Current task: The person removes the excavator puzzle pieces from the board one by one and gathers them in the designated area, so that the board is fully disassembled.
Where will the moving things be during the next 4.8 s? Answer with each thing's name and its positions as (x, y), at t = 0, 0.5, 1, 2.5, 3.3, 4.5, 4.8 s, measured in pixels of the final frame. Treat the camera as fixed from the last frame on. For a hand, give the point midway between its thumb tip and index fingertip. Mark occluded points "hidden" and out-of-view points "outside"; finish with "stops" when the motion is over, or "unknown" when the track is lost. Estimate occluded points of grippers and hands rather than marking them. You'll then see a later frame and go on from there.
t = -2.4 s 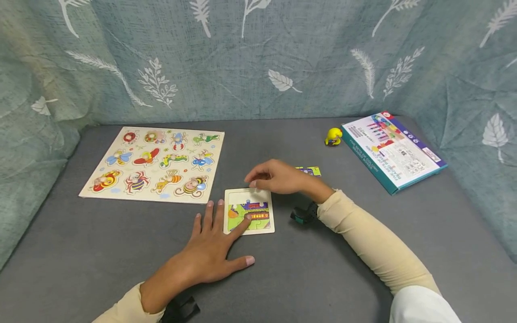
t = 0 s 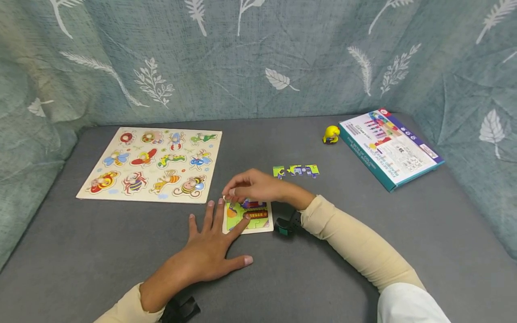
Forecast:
orange and green puzzle piece: (233, 211) (233, 211) (233, 210) (249, 199) (261, 192) (282, 188) (283, 188)
right hand: (219, 192) (220, 195) (220, 197) (235, 190) (247, 183) (266, 181) (267, 181)

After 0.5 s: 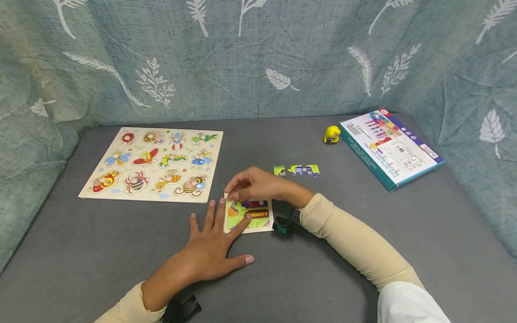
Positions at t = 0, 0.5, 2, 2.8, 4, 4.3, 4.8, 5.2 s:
orange and green puzzle piece: (233, 210) (234, 210) (250, 199) (262, 192) (282, 187) stops
right hand: (221, 195) (222, 196) (236, 190) (248, 182) (266, 181) stops

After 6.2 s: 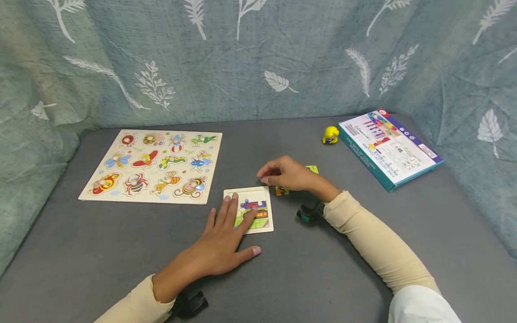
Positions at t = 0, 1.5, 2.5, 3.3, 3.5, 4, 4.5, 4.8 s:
purple, green and orange puzzle piece: (246, 208) (246, 208) (246, 208) (246, 209) (245, 207) (250, 200) (265, 194) (272, 192)
right hand: (251, 179) (237, 192) (232, 192) (233, 202) (233, 203) (237, 195) (252, 187) (258, 186)

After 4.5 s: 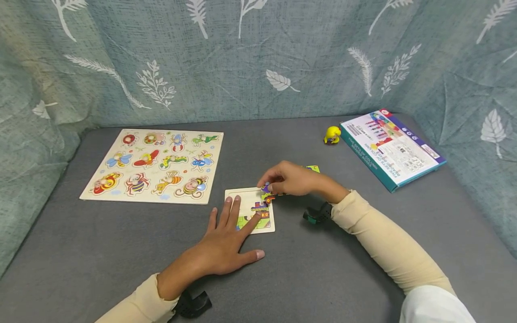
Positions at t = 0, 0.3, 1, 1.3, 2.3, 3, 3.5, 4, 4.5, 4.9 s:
purple, green and orange puzzle piece: (267, 194) (273, 192) (289, 189) (295, 190) (300, 188) (300, 189) (300, 189) (300, 189) (300, 189) hidden
right hand: (254, 187) (259, 186) (276, 183) (281, 182) (288, 181) (288, 176) (282, 173) (265, 179) (258, 181) (252, 183)

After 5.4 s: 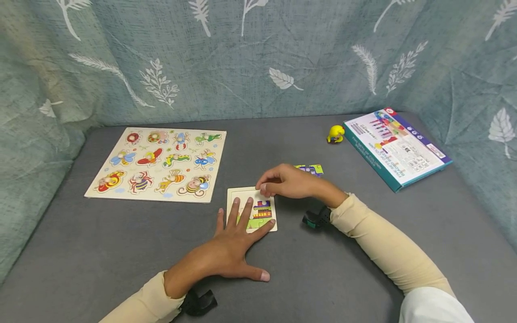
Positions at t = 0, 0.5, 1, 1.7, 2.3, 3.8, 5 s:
purple and red puzzle piece: (263, 207) (263, 207) (263, 207) (263, 207) (262, 207) (288, 190) (310, 185)
right hand: (250, 188) (249, 188) (248, 188) (248, 195) (250, 201) (275, 184) (296, 178)

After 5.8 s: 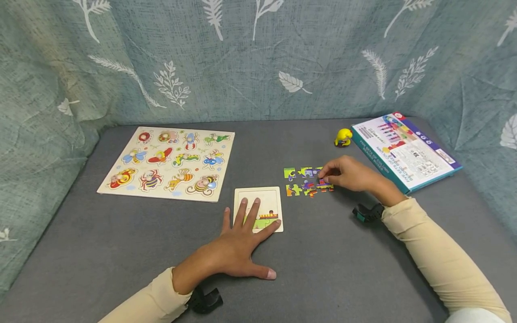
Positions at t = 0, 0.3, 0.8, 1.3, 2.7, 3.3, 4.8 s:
right hand: (310, 178) (310, 177) (312, 175) (299, 170) (254, 189) (243, 201) (234, 207)

